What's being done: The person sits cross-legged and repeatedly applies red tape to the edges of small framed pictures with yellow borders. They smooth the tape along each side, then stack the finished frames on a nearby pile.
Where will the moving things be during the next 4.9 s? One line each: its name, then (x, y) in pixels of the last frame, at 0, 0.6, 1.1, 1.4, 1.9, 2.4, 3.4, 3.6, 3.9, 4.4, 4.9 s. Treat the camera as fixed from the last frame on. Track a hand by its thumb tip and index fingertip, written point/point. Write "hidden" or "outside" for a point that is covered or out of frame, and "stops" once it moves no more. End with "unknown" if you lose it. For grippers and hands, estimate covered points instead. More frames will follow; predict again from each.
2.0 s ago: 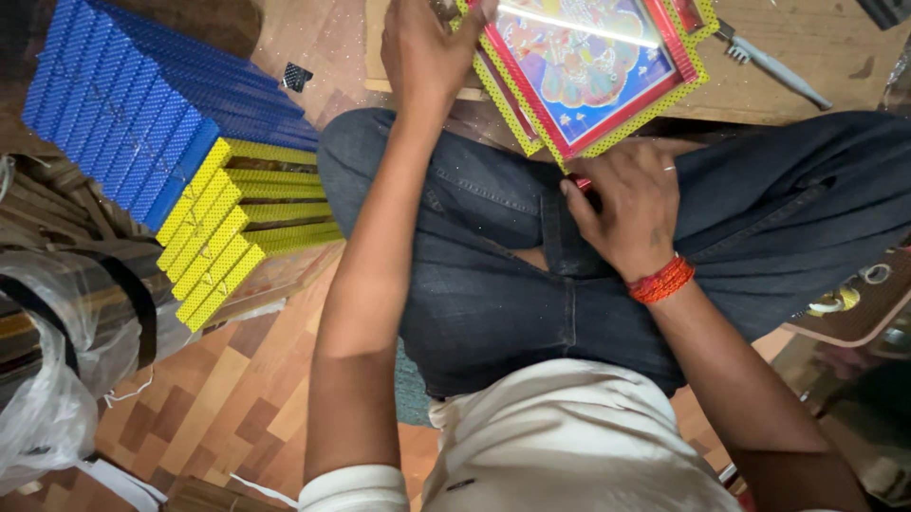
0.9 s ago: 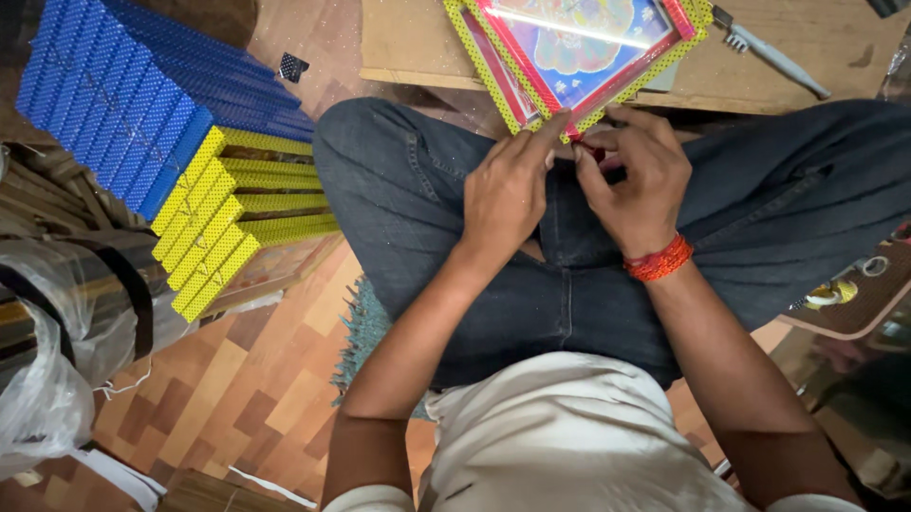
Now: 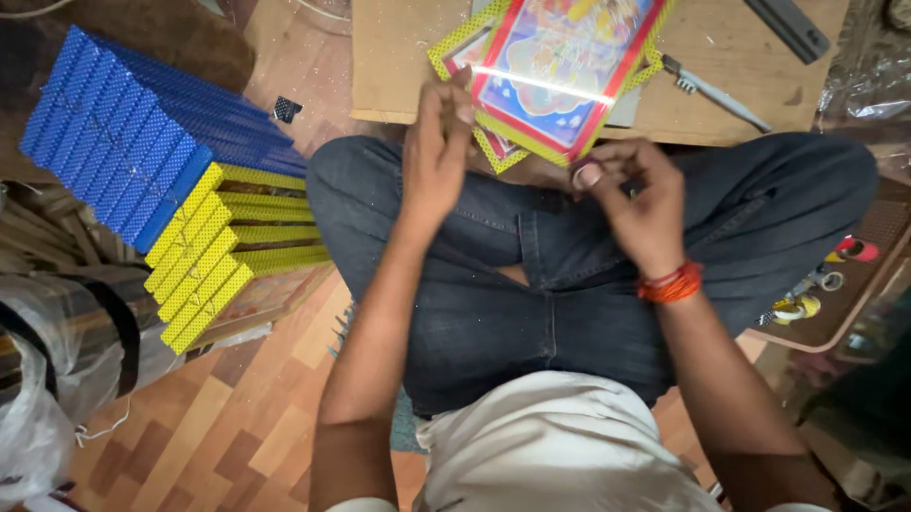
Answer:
red tape roll: (587, 174) (562, 172) (551, 178) hidden hidden hidden (545, 162) (626, 102) (654, 68) (634, 108) (607, 123)
yellow-framed blue picture: (567, 54) (575, 51) (574, 52) (578, 58) (574, 54) (577, 55) (578, 57) (577, 55) (557, 54) (526, 71) outside
left hand: (467, 107)/(465, 98) (548, 172)/(550, 160) (461, 38)/(454, 37) (463, 37)/(444, 35) (476, 47)/(436, 25) (539, 150)/(489, 61) (504, 170)/(523, 133) (503, 167)/(494, 132) (499, 147)/(467, 111) (451, 140)/(446, 126) outside
right hand: (590, 170)/(599, 159) (558, 179)/(571, 174) (537, 172)/(538, 158) (533, 177)/(536, 162) (531, 176)/(532, 161) (535, 172)/(541, 161) (546, 162)/(565, 153) (640, 102)/(654, 90) (675, 52)/(683, 44) (645, 101)/(656, 80) (623, 118)/(629, 98)

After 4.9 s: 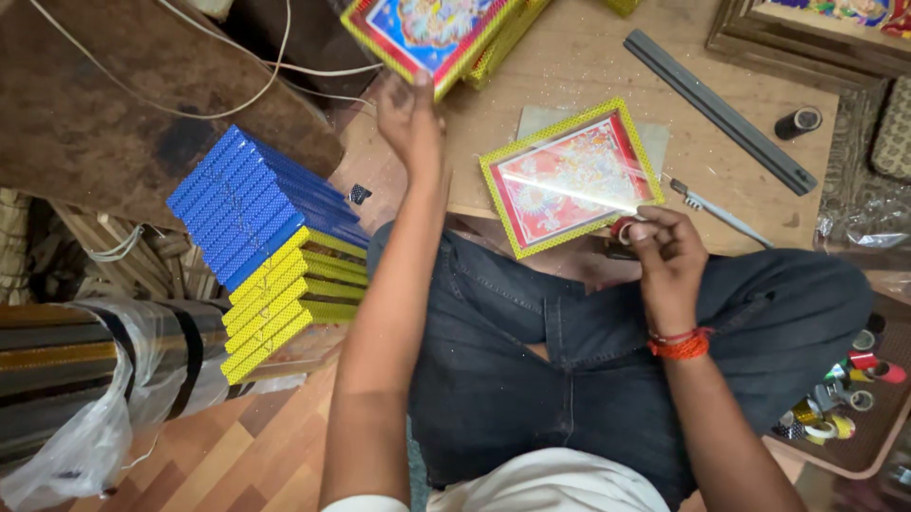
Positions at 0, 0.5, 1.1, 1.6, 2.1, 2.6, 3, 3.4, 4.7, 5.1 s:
red tape roll: (625, 230) (629, 230) (599, 247) (593, 276) (586, 274) (579, 271) (584, 272) (585, 270) (615, 260) (609, 275)
yellow-framed blue picture: (434, 14) (453, 38) hidden hidden hidden hidden hidden hidden hidden hidden
yellow-framed red picture: (571, 178) (571, 178) (571, 178) (571, 178) (604, 176) (604, 177) (601, 178) (599, 181) (584, 177) (584, 177)
left hand: (423, 69)/(403, 66) (500, 213)/(482, 192) (556, 251)/(559, 233) (523, 187)/(516, 187) (516, 178)/(510, 178) (517, 169)/(487, 130) (572, 251)/(541, 188) (552, 270)/(562, 240) (545, 216)/(547, 207) (573, 237)/(570, 234)
right hand: (638, 227)/(643, 212) (640, 228)/(645, 214) (601, 257)/(620, 230) (580, 270)/(582, 262) (574, 273)/(572, 259) (571, 271)/(572, 255) (572, 270)/(582, 266) (582, 271)/(587, 258) (613, 261)/(623, 248) (603, 277)/(613, 271)

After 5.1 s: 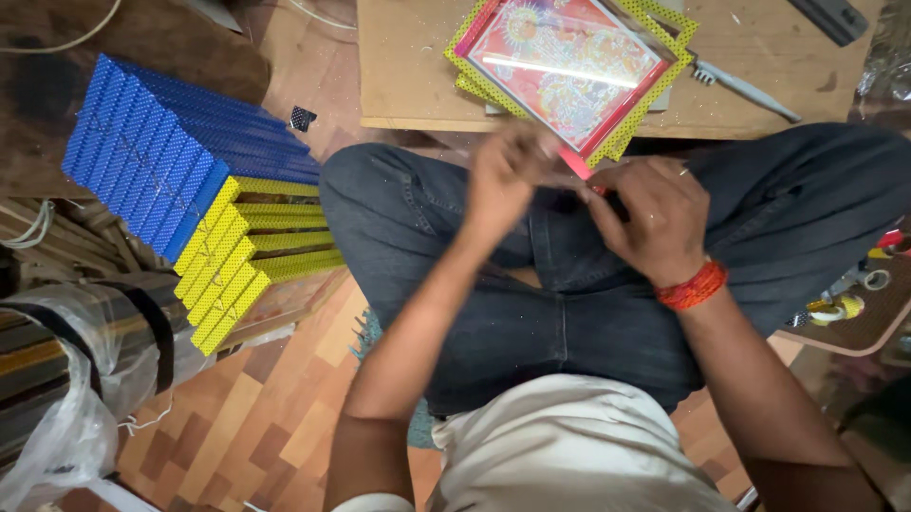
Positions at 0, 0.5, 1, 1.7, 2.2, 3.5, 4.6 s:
red tape roll: (598, 188) hidden hidden (602, 182) (605, 176) (590, 164) hidden
yellow-framed red picture: (567, 60) (572, 63) (568, 64) (565, 63) (567, 69) (589, 49) (588, 59)
left hand: (554, 142)/(550, 137) (457, 51)/(452, 53) (468, 57)/(433, 33) (590, 159)/(549, 85) (552, 194)/(574, 141) (529, 140)/(541, 137) (478, 68)/(473, 67)
right hand: (591, 190)/(602, 183) (595, 184)/(594, 166) (593, 185)/(591, 167) (589, 183)/(595, 172) (603, 178)/(609, 162) (591, 172)/(605, 149) (568, 186)/(565, 170)

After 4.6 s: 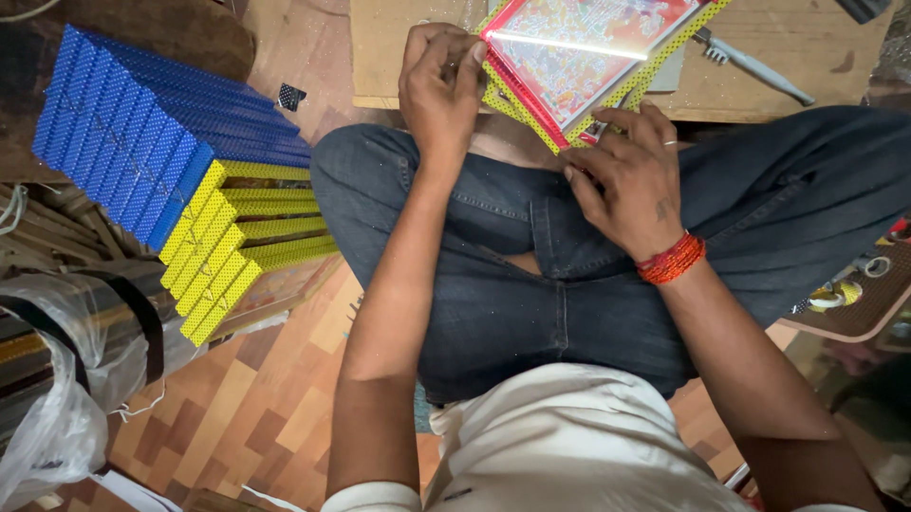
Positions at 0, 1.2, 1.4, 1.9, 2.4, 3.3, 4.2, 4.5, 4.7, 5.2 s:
red tape roll: hidden (586, 161) (587, 157) (587, 155) (606, 137) (619, 149) (586, 171) (575, 177) (573, 178) (577, 170)
left hand: (479, 44)/(473, 42) (540, 169)/(555, 126) (541, 168)/(557, 120) (541, 168)/(558, 116) (530, 178)/(548, 129) (543, 111)/(561, 112) outside outside outside outside
right hand: (571, 171)/(568, 154) (580, 164)/(584, 149) (580, 161)/(584, 144) (579, 159)/(584, 144) (611, 127)/(618, 112) (626, 161)/(638, 132) (569, 181)/(569, 156) (568, 182)/(567, 156) (567, 183)/(567, 156) (566, 168)/(574, 153)

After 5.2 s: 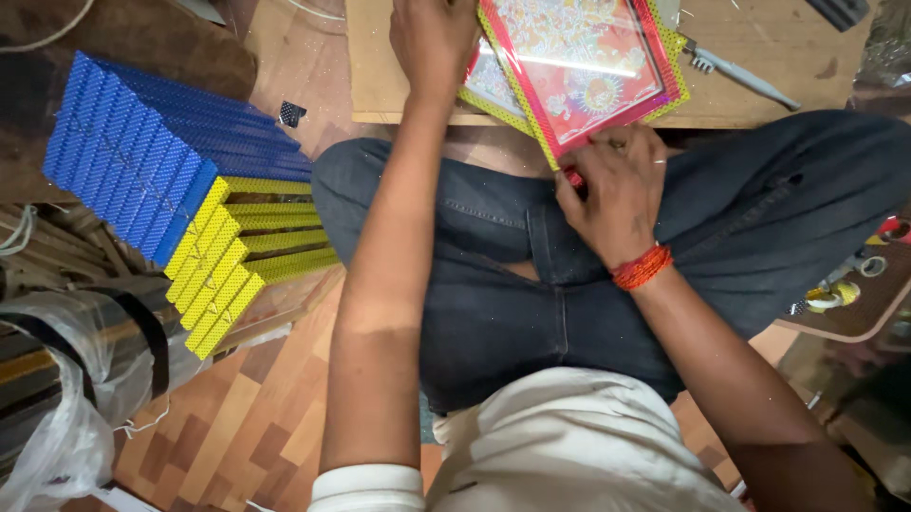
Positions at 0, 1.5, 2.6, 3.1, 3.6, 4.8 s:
red tape roll: (572, 178) (618, 145) (609, 138) (619, 145) (593, 180) (595, 183)
yellow-framed red picture: (581, 54) (587, 56) outside outside hidden hidden
yellow-framed white picture: (491, 81) (491, 81) (491, 81) (491, 81) (491, 81) (560, 69)
left hand: outside (524, 185)/(545, 144) outside outside (564, 144)/(561, 144) (487, 79)/(438, 30)
right hand: (561, 176)/(568, 162) (629, 132)/(648, 130) (616, 130)/(623, 111) (623, 141)/(627, 116) (589, 183)/(600, 172) (590, 188)/(589, 171)

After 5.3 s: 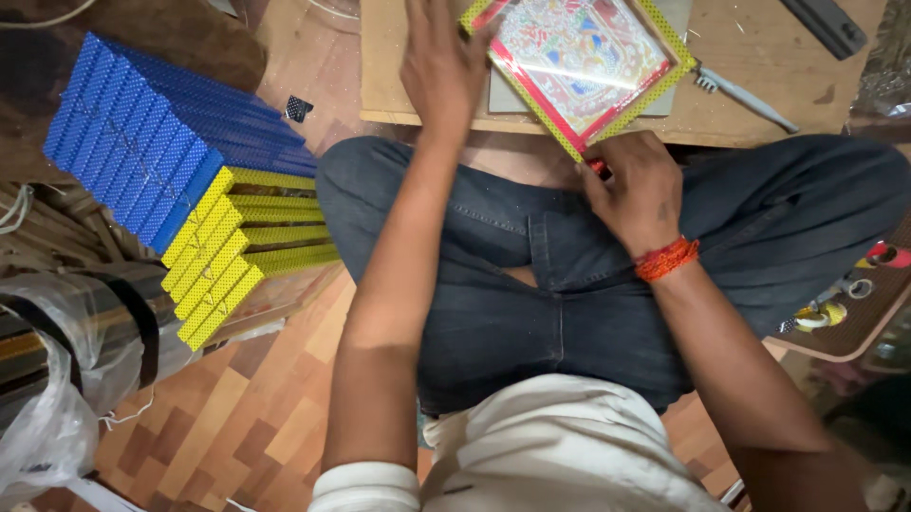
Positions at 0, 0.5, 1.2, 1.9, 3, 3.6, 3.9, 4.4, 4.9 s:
red tape roll: (599, 168) (602, 156) (642, 103) (603, 145) hidden hidden hidden (593, 161) (597, 161)
yellow-framed white picture: (576, 51) (571, 44) (574, 40) (601, 41) (591, 53) (584, 53) (589, 53) (577, 53) (571, 57)
left hand: (488, 25)/outside (567, 135)/(563, 75) (544, 176)/(559, 129) (499, 82)/(489, 60) (492, 57)/(479, 59) (514, 85)/(473, 26) (481, 44)/outside (563, 141)/(540, 78) (547, 184)/(558, 130)
right hand: (582, 166)/(591, 154) (599, 159)/(606, 149) (646, 98)/(664, 91) (601, 152)/(609, 128) (587, 173)/(582, 153) (588, 175)/(578, 154) (584, 172)/(579, 154) (586, 165)/(594, 150) (587, 159)/(596, 145)

